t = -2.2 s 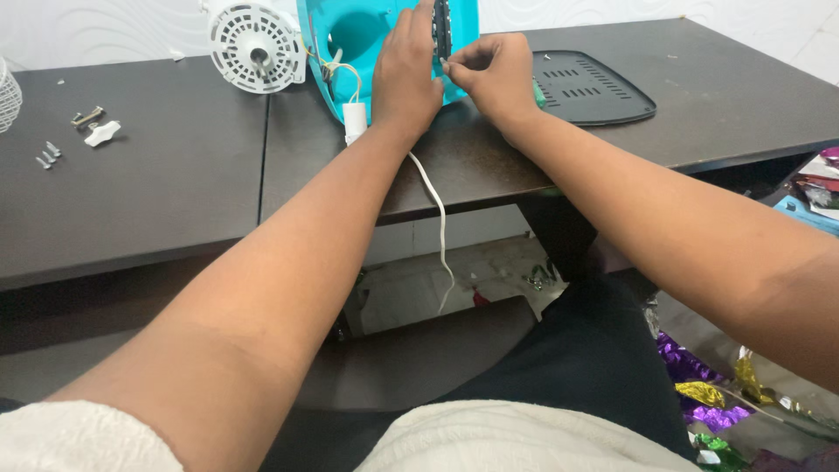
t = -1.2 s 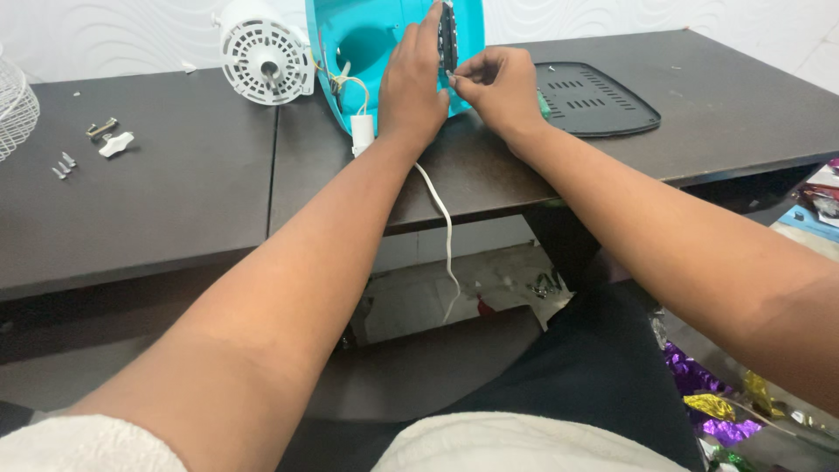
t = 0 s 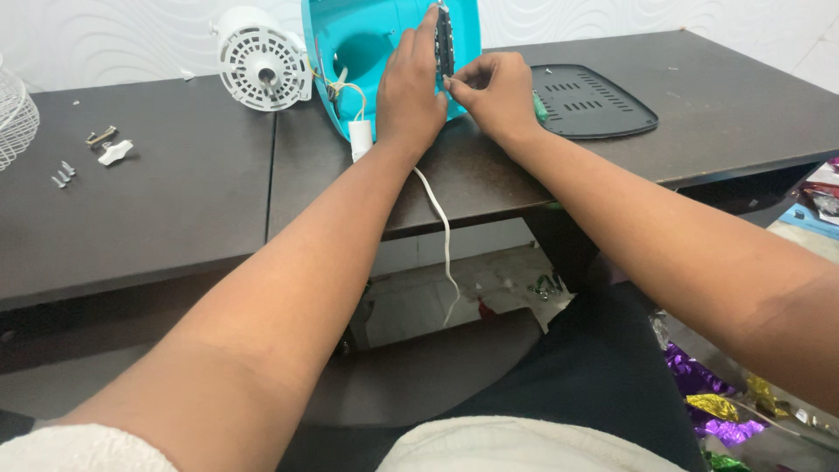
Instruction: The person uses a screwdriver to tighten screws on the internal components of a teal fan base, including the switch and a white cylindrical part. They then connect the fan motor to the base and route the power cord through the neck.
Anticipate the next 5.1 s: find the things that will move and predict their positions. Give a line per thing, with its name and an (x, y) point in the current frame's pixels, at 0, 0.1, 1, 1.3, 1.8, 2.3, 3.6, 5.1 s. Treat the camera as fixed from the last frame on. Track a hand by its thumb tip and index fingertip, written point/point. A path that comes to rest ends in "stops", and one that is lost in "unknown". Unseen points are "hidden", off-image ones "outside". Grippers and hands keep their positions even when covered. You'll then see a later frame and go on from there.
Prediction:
green-handled screwdriver: (539, 108) (539, 108) (525, 67) (498, 86) (500, 81) (491, 87) (487, 98) (480, 75)
right hand: (450, 80)/(458, 82) (449, 81)/(458, 81) (522, 71)/(523, 59) (501, 84)/(492, 81) (480, 81)/(481, 67) (480, 87)/(478, 80) (470, 92)/(475, 87) (472, 81)/(475, 74)

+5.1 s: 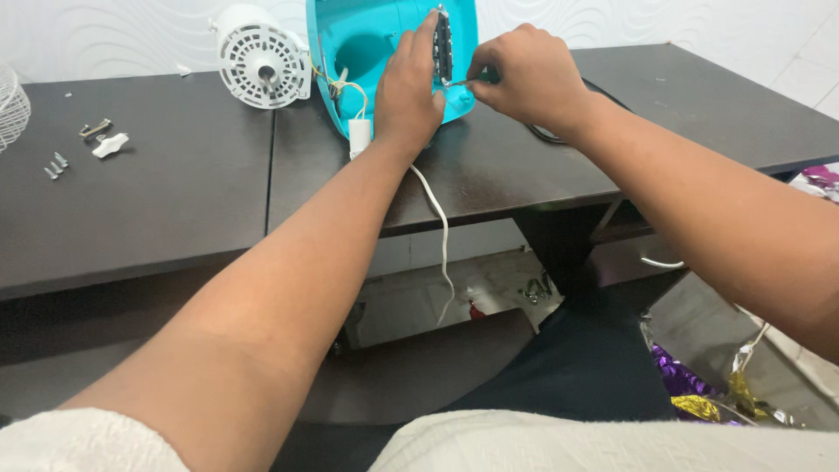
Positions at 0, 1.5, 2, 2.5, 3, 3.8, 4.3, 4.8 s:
green-handled screwdriver: (480, 79) (471, 83) (480, 83) (470, 88) (479, 90) (486, 93) stops
right hand: (472, 84)/(476, 77) (470, 77)/(478, 91) (474, 89)/(478, 82) (472, 88)/(475, 102) (470, 92)/(478, 92) stops

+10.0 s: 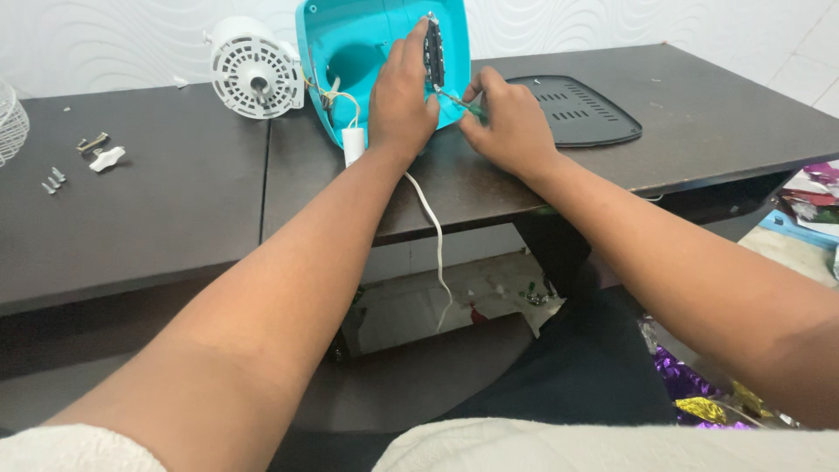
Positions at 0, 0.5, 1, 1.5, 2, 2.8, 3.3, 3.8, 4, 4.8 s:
left hand: (428, 92)/(422, 17) (430, 97)/(421, 19) (428, 97)/(422, 24) (429, 96)/(421, 21) (430, 96)/(421, 21) (436, 95)/(423, 19) (433, 90)/(419, 34) (430, 89)/(423, 55) (432, 90)/(426, 54) (446, 84)/(429, 65)
right hand: (463, 112)/(474, 96) (463, 94)/(476, 105) (463, 107)/(477, 99) (467, 98)/(472, 101) (466, 108)/(473, 94) (459, 105)/(465, 100) (460, 104)/(466, 106) (458, 97)/(466, 111) (460, 104)/(465, 106) (465, 99)/(467, 101)

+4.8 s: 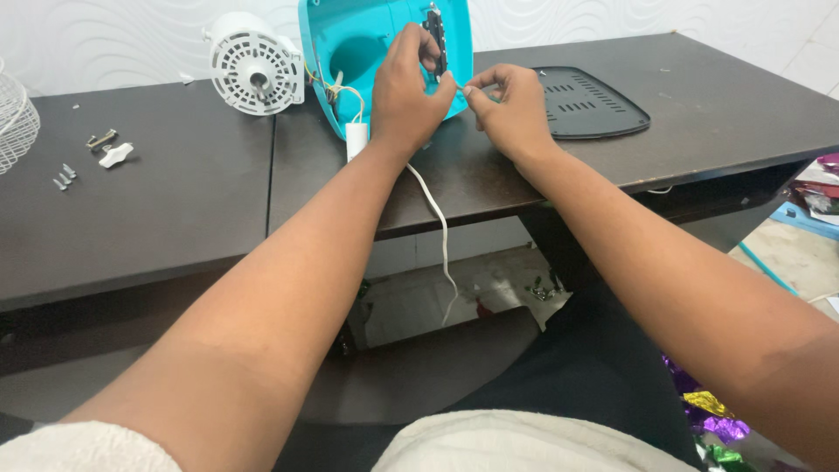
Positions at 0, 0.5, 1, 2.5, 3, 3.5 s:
green-handled screwdriver: (480, 92) (479, 89) (481, 88) (481, 25) (479, 26) (481, 14)
left hand: (448, 75)/(431, 56) (445, 78)/(426, 61) (438, 68)/(425, 59) outside outside unknown
right hand: (468, 90)/(470, 92) (461, 91)/(470, 84) (466, 94)/(474, 87) (488, 25)/(474, 19) (470, 25)/(467, 21) (469, 17)/(465, 3)

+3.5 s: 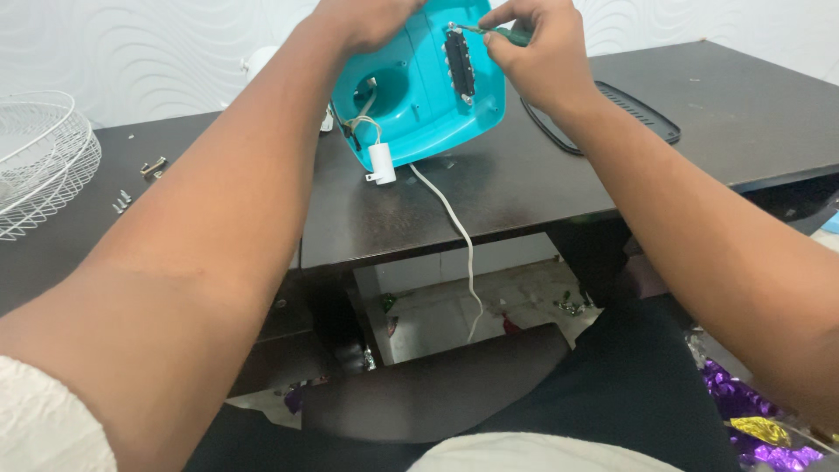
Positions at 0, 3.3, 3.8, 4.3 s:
green-handled screwdriver: (503, 34) (465, 33) (473, 39) (493, 102)
right hand: (491, 39)/(487, 25) (467, 36)/(478, 39) (479, 49)/(483, 60) (492, 104)/(488, 108)

